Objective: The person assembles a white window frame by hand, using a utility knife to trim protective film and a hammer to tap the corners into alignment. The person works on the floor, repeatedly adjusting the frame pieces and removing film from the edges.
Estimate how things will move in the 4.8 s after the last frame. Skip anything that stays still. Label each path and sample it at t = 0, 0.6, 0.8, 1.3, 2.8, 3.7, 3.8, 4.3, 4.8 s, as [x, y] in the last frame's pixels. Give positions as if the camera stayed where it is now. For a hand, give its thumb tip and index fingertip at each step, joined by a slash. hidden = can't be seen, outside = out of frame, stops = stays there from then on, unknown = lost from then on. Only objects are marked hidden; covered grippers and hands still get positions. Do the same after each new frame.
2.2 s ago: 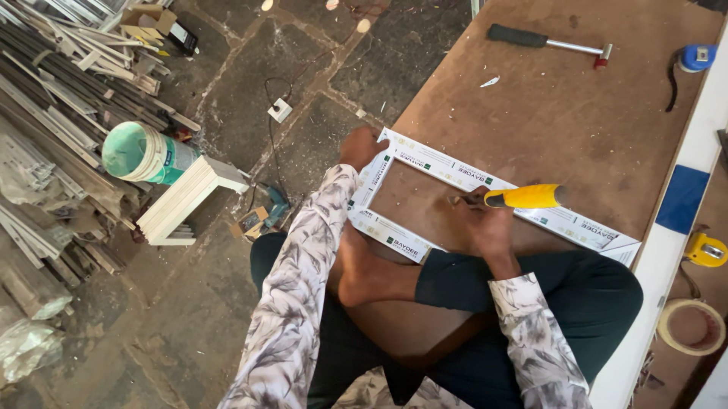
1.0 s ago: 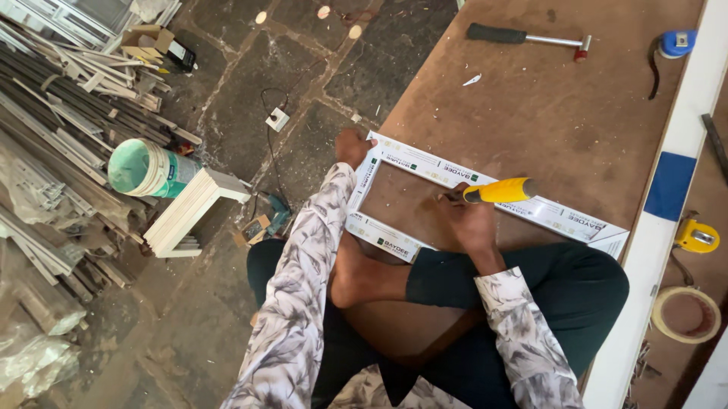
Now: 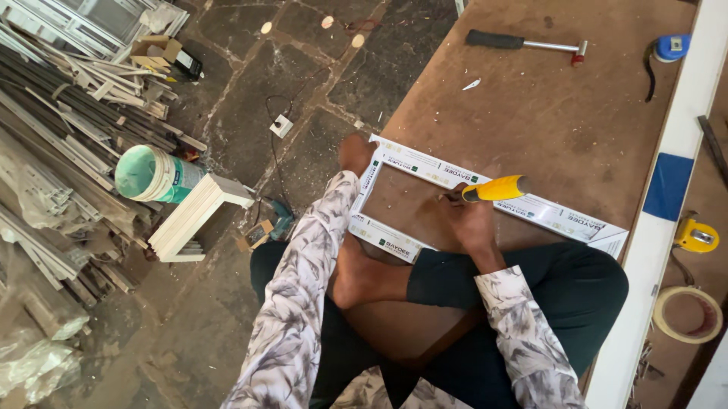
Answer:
yellow-handled chisel: [486, 191] [483, 193] [484, 193] [483, 193] [455, 259] [419, 221] [423, 205] [413, 205] [409, 204]
left hand: [383, 138]/[368, 144] [377, 140]/[372, 143] [375, 141]/[371, 141] [372, 144]/[368, 142] [364, 121]/[365, 135] [419, 215]/[423, 215] [418, 193]/[408, 187] [390, 167]/[367, 155] [387, 166]/[366, 152]
right hand: [441, 198]/[451, 193] [440, 201]/[450, 198] [440, 202]/[449, 199] [442, 204]/[450, 198] [434, 240]/[420, 226] [419, 251]/[421, 233] [428, 237]/[431, 221] [420, 224]/[422, 202] [416, 224]/[416, 201]

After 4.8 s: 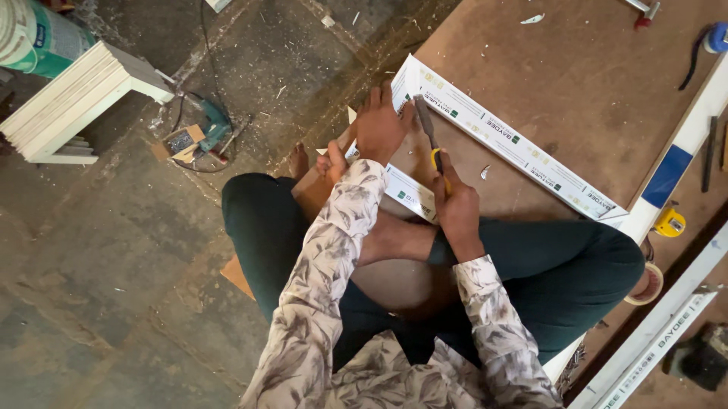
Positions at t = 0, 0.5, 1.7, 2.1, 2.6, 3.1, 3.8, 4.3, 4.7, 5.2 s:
yellow-handled chisel: [435, 151] [425, 98] [446, 127] [441, 130] [434, 110] [441, 137] [439, 135] [437, 116] stops
left hand: [414, 99]/[389, 74] [416, 102]/[388, 76] [422, 85]/[396, 50] [419, 86]/[396, 54] [417, 92]/[394, 61] stops
right hand: [438, 176]/[444, 149] [433, 125]/[436, 101] [448, 149]/[453, 124] [444, 156]/[450, 130] [431, 130]/[437, 104] [445, 161]/[452, 136] [441, 159]/[449, 135] [439, 141]/[447, 116] [440, 134]/[447, 106] [434, 130]/[444, 105]

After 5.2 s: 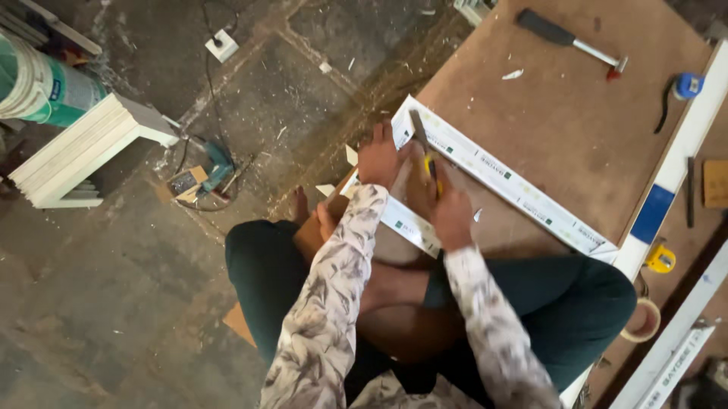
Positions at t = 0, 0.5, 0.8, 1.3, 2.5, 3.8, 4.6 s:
yellow-handled chisel: [428, 159] [428, 153] [452, 154] [463, 188] [421, 146] [432, 167] [429, 153]
left hand: [414, 142]/[388, 113] [415, 140]/[388, 108] [410, 145]/[397, 108] [396, 160]/[404, 145] [406, 141]/[389, 120] [408, 137]/[391, 112] [409, 138]/[390, 110]
right hand: [428, 176]/[435, 153] [433, 166]/[438, 141] [456, 171]/[462, 152] [471, 217]/[475, 191] [424, 177]/[432, 151] [431, 183]/[441, 160] [432, 174]/[438, 148]

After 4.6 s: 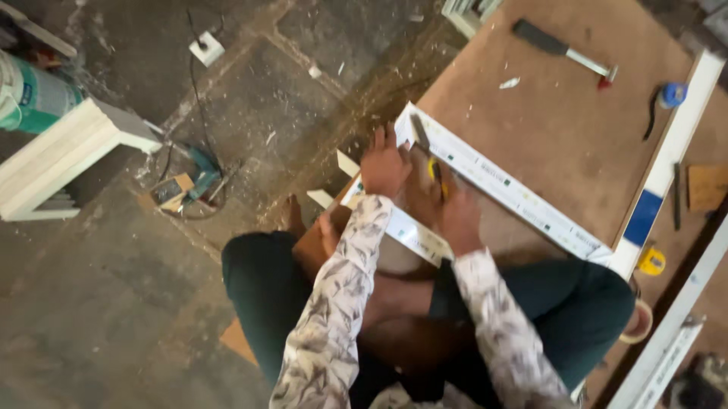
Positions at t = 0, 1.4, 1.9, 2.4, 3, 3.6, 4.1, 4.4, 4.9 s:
yellow-handled chisel: [431, 162] [461, 152] [500, 176] [485, 173] [505, 180] [501, 182] [583, 182] [627, 234] outside
white rectangular window frame: [505, 187] [505, 187] [505, 187] [505, 187] [498, 186] [496, 193] [528, 197] [586, 197] [713, 222]
left hand: [409, 147]/[390, 119] [414, 146]/[396, 115] [430, 190]/[415, 147] [421, 255]/[415, 226] [379, 210]/[356, 186] [402, 221]/[364, 189] [357, 198]/[341, 156] [407, 196]/[387, 120] [612, 184]/[671, 125]
right hand: [435, 183]/[441, 158] [466, 170]/[472, 149] [504, 199]/[512, 181] [490, 191]/[502, 192] [497, 178]/[512, 178] [496, 209]/[515, 186] [568, 213]/[603, 206] [604, 236]/[649, 251] outside

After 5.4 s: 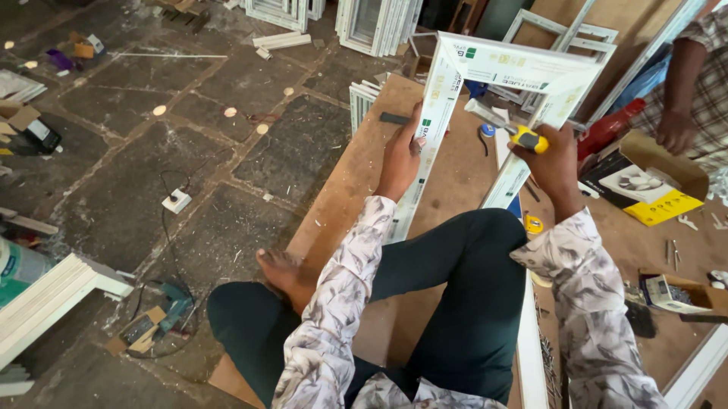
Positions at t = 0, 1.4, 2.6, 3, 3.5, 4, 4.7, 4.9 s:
yellow-handled chisel: [514, 132] [410, 182] [414, 140] [400, 141] [443, 185] [448, 171] stops
white rectangular window frame: [478, 153] [401, 241] stops
left hand: [419, 143]/[418, 102] [383, 207]/[364, 183] [386, 191]/[365, 166] [386, 195]/[364, 166] [374, 180]/[370, 171] [370, 178]/[369, 174] [364, 173]/[363, 169] [365, 172]/[364, 167]
right hand: [510, 149]/[533, 136] [417, 189]/[427, 188] [387, 156]/[388, 159] [380, 159]/[383, 157] [409, 198]/[410, 202] [413, 184]/[413, 186] stops

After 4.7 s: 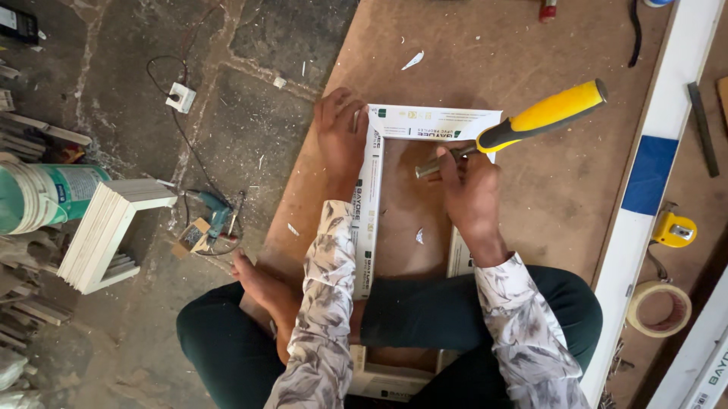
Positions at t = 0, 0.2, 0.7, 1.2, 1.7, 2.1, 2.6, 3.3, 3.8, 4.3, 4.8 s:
yellow-handled chisel: [518, 127] [517, 127] [513, 125] [510, 124] [509, 122] [501, 123] [495, 124] stops
left hand: [366, 111]/[363, 106] [366, 111]/[364, 104] [376, 123]/[377, 116] [376, 130]/[375, 118] [380, 124]/[379, 118] [381, 123]/[381, 117] [377, 117]/[375, 110] [376, 122]/[366, 111] [368, 120]/[372, 106] [368, 123]/[372, 110] [365, 118]/[364, 110]
right hand: [442, 151]/[441, 152] [440, 151]/[440, 153] [438, 151]/[439, 151] [438, 151]/[440, 150] [436, 151]/[436, 152] [432, 152]/[434, 153] [429, 153]/[432, 156] stops

